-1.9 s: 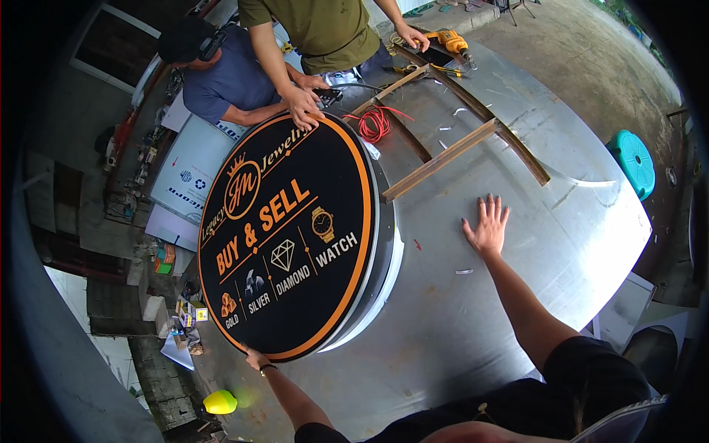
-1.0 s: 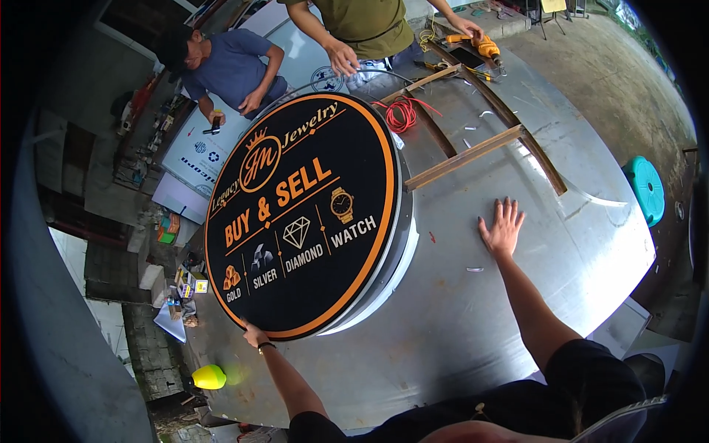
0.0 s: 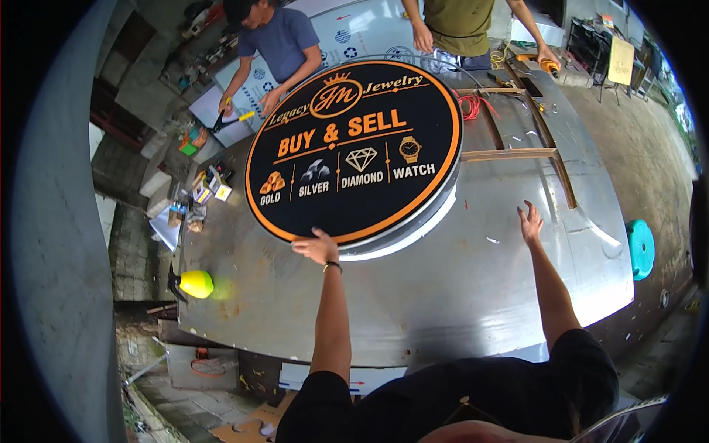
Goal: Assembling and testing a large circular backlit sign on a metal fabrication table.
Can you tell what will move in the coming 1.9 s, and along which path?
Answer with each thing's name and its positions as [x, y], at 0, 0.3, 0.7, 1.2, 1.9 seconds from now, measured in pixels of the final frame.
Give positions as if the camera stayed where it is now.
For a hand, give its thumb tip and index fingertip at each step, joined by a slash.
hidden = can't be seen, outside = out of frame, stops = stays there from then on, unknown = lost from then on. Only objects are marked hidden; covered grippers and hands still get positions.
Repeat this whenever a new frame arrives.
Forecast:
left hand: [311, 228]/[289, 244] [319, 226]/[296, 240] [330, 231]/[304, 241] [371, 371]/[358, 364] [331, 354]/[310, 345]
right hand: [515, 210]/[523, 203] [505, 265]/[507, 256] [553, 276]/[544, 287] [498, 280]/[496, 273] [444, 278]/[444, 270]

